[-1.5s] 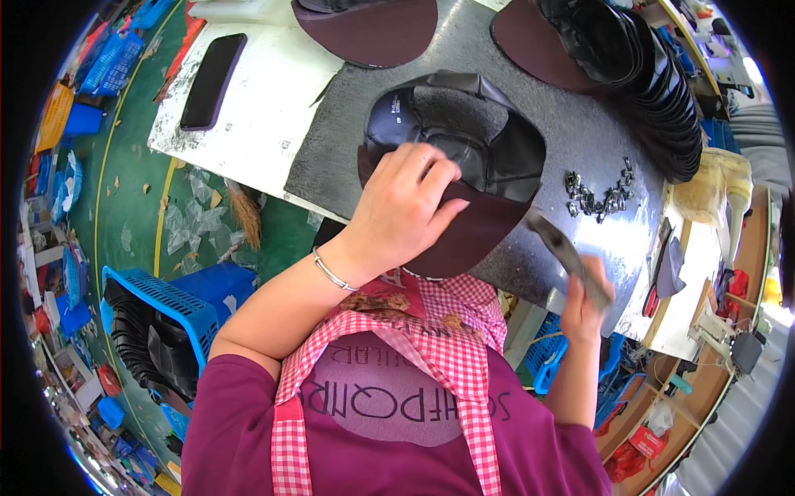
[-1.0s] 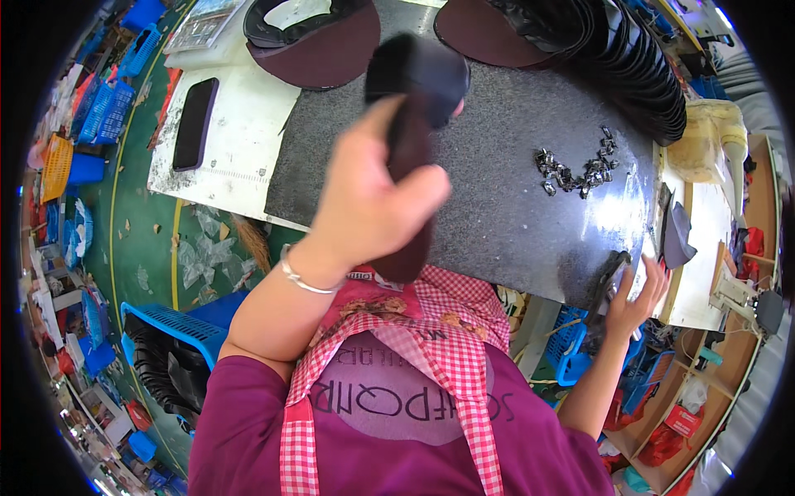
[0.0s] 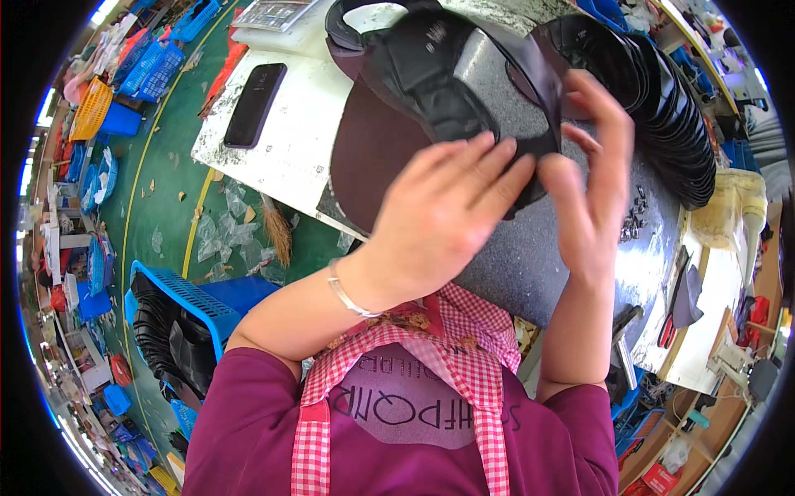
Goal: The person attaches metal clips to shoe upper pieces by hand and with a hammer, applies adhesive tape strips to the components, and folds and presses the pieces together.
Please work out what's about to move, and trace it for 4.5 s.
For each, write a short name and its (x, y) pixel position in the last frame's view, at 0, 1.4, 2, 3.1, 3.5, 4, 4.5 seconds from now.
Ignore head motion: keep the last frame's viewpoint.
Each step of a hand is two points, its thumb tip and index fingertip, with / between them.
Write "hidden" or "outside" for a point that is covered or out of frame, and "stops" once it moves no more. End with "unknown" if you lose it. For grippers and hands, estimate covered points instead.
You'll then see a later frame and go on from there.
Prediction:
black leather shoe upper with maroon lining: (441, 118) (574, 77) stops
black leather shoe upper with maroon lining: (360, 27) (487, 167) (494, 180) (480, 194) (475, 195) (464, 192) (478, 199)
small metal clip: hidden hidden hidden (634, 170) (471, 176) (471, 184) (492, 217)
left hand: (484, 202)/(520, 161) (440, 147)/(447, 138) (468, 213)/(478, 188) (367, 145)/(451, 136) (405, 144)/(480, 149) (442, 171)/(460, 166) (462, 201)/(468, 183)
right hand: (536, 152)/(582, 84) (463, 175)/(473, 134) (483, 176)/(486, 171) (633, 170)/(636, 168) (480, 190)/(488, 174) (482, 195)/(484, 185) (496, 227)/(502, 217)

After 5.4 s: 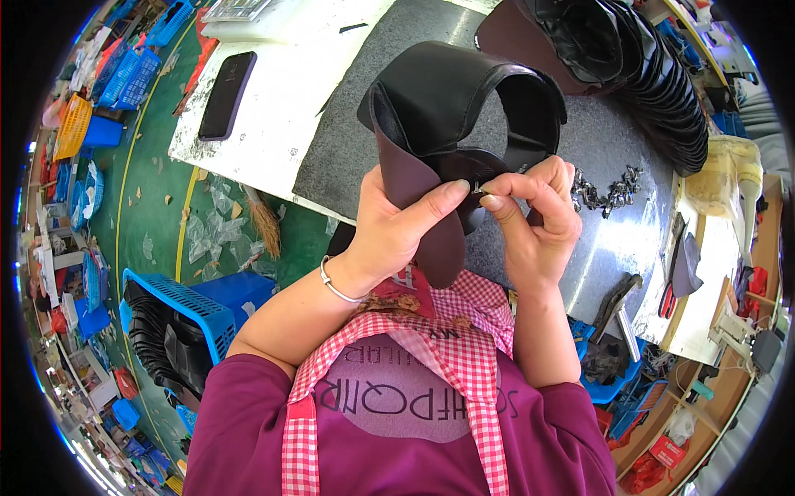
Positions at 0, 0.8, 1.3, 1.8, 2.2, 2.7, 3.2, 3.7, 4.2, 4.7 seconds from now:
black leather shoe upper with maroon lining: (453, 143) (454, 140) (457, 138) (458, 139) (460, 141) (465, 156) (465, 158) (468, 154) (449, 154) (437, 146)
small metal clip: (477, 190) (474, 189) (481, 195) (479, 197) (477, 200) (481, 208) (482, 209) (495, 203) hidden hidden
left hand: (459, 193)/(465, 168) (462, 192)/(463, 164) (462, 195)/(469, 169) (463, 199)/(467, 170) (456, 188)/(461, 165) (462, 188)/(464, 177) (467, 192)/(470, 176) (483, 215)/(484, 187) (459, 180)/(460, 158) (447, 188)/(443, 161)
right hand: (477, 195)/(485, 187) (473, 190)/(496, 165) (468, 206)/(490, 184) (470, 207)/(493, 191) (473, 204)/(506, 185) (490, 212)/(493, 201) (485, 213)/(495, 205) (486, 208)/(502, 201) (471, 203)/(491, 177) (470, 201)/(479, 190)

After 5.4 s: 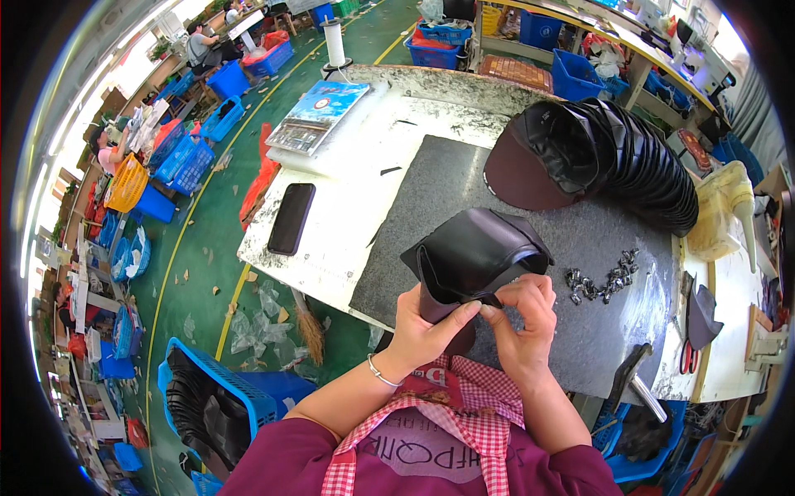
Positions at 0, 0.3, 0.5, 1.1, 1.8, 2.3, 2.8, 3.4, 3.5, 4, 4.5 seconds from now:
black leather shoe upper with maroon lining: (472, 267) (465, 257) (460, 255) (457, 252) (466, 269) (476, 307) (477, 313) (470, 303) (472, 302) (461, 312) (440, 164)
hammer with steel handle: (637, 382) (637, 382) (637, 382) (637, 382) (637, 382) (638, 381) (556, 325) (632, 380) (638, 384) stops
left hand: (473, 307)/(469, 289) (468, 296)/(462, 277) (464, 290)/(459, 275) (461, 284)/(460, 270) (476, 319)/(458, 281) (466, 299)/(481, 287) (468, 328)/(476, 317) (514, 348)/(509, 280) (515, 341)/(519, 277) (429, 291)/(464, 236) (438, 192)/(442, 156)
right hand: (482, 309)/(496, 303) (479, 300)/(491, 295) (477, 295)/(487, 291) (475, 291)/(482, 286) (544, 307)/(564, 285) (639, 390)/(654, 368) (547, 335)/(553, 328) (629, 382)/(639, 379) (637, 385)/(648, 382) (500, 301)/(513, 267) (631, 305)/(655, 287)

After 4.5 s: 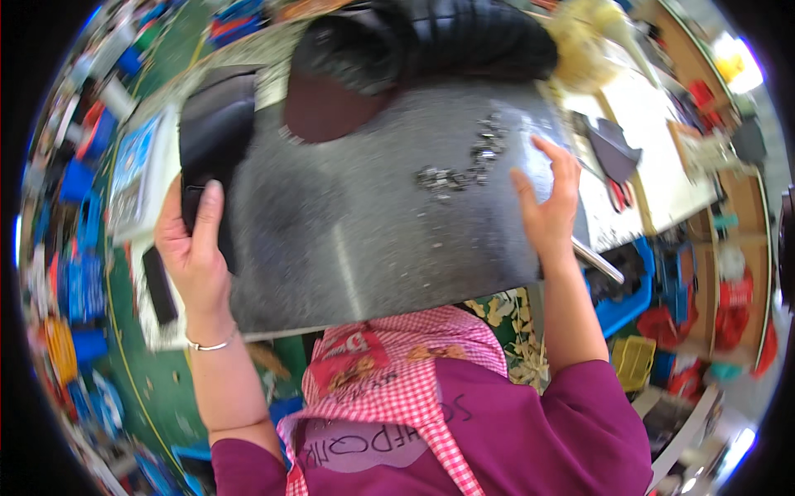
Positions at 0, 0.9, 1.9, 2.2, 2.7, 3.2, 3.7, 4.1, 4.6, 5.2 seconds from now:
black leather shoe upper with maroon lining: (214, 155) (329, 120) stops
hammer with steel handle: (589, 255) (589, 255) (421, 266) (410, 251) (405, 228) (384, 229) (373, 227) (371, 223) (357, 242) (347, 250)
flat dark brown leather piece: (614, 149) (452, 280) (384, 312) (378, 311) (382, 306) (376, 307) (381, 308) (378, 308) (374, 314) (370, 316)
left hand: (220, 186)/(207, 147) (390, 241)/(407, 212) (349, 247)/(337, 241) (339, 255)/(336, 246) (337, 260)/(334, 254) (332, 263)/(328, 253) (336, 274)/(332, 263) (333, 278)/(330, 267) (328, 284)/(323, 272) (323, 298)/(319, 287)
right hand: (521, 175)/(542, 144) (509, 251)/(515, 224) (397, 282)/(404, 261) (386, 270)/(391, 258) (388, 250)/(387, 233) (371, 246)/(374, 231) (358, 249)/(363, 233) (357, 250)/(364, 230) (347, 256)/(353, 240) (339, 270)/(347, 256)

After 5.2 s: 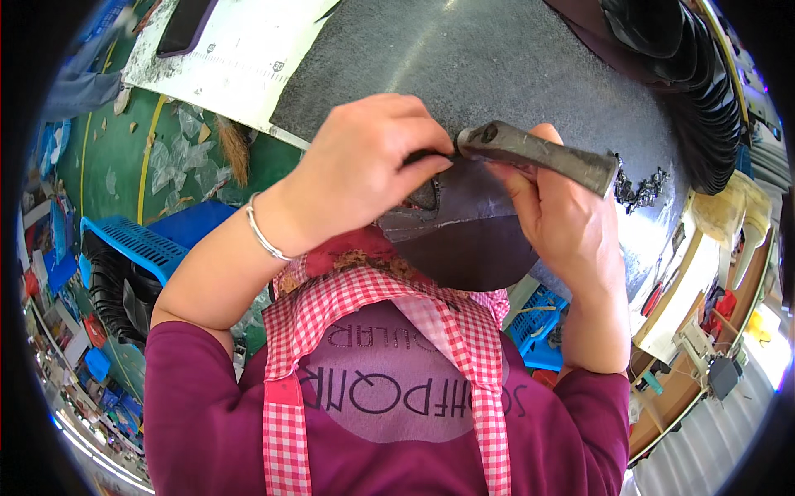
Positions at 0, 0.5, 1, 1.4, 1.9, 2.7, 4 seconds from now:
hammer with steel handle: (537, 159) (574, 161) (551, 160) (547, 155) (547, 150) (524, 150) (638, 307)
flat dark brown leather piece: (462, 228) (458, 212) (450, 219) (449, 220) (456, 220) (450, 223) (533, 144)
left hand: (433, 168)/(446, 155) (445, 130)/(455, 120) (452, 139)/(464, 128) (446, 144)/(453, 130) (438, 145)/(444, 125) (442, 159)/(439, 146) outside
right hand: (499, 163)/(521, 160) (537, 173)/(549, 159) (518, 161)/(538, 150) (512, 158)/(533, 143) (510, 154)/(533, 143) (500, 156)/(520, 146) (590, 336)/(592, 337)

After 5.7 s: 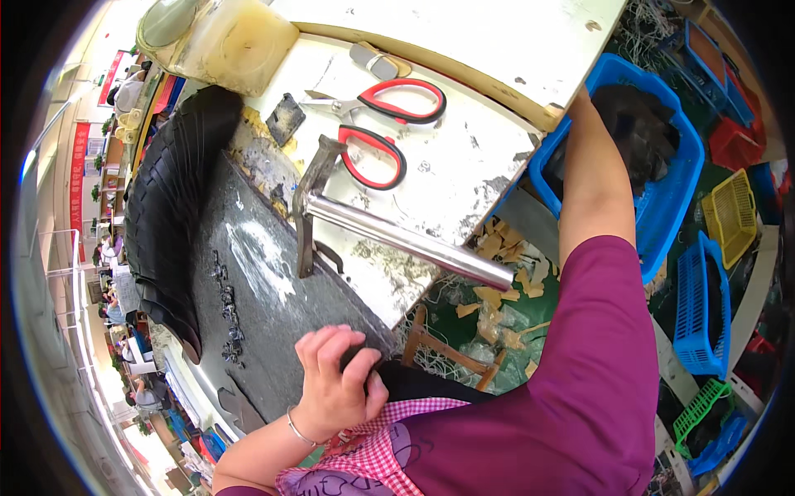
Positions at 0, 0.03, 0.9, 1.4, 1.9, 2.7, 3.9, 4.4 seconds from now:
blue plastic basket of leather pieces: (625, 155) (627, 154) (630, 163) (627, 214) (626, 240) stops
tan strip of tape: hidden hidden hidden hidden (560, 122) (467, 274) hidden hidden
left hand: (366, 377)/(373, 352) (367, 377)/(374, 352) (365, 378)/(370, 354) (375, 371)/(378, 346) (368, 367)/(375, 344) (412, 379)/(434, 373) (339, 356)/(341, 363) (331, 358)/(330, 363)
right hand: (557, 72)/(566, 72) (558, 73)/(567, 73) (555, 118)/(586, 113) (571, 240)/(597, 212) (556, 149)/(557, 129) (469, 265)/(461, 255) (567, 119)/(558, 121) (493, 128)/(481, 117)

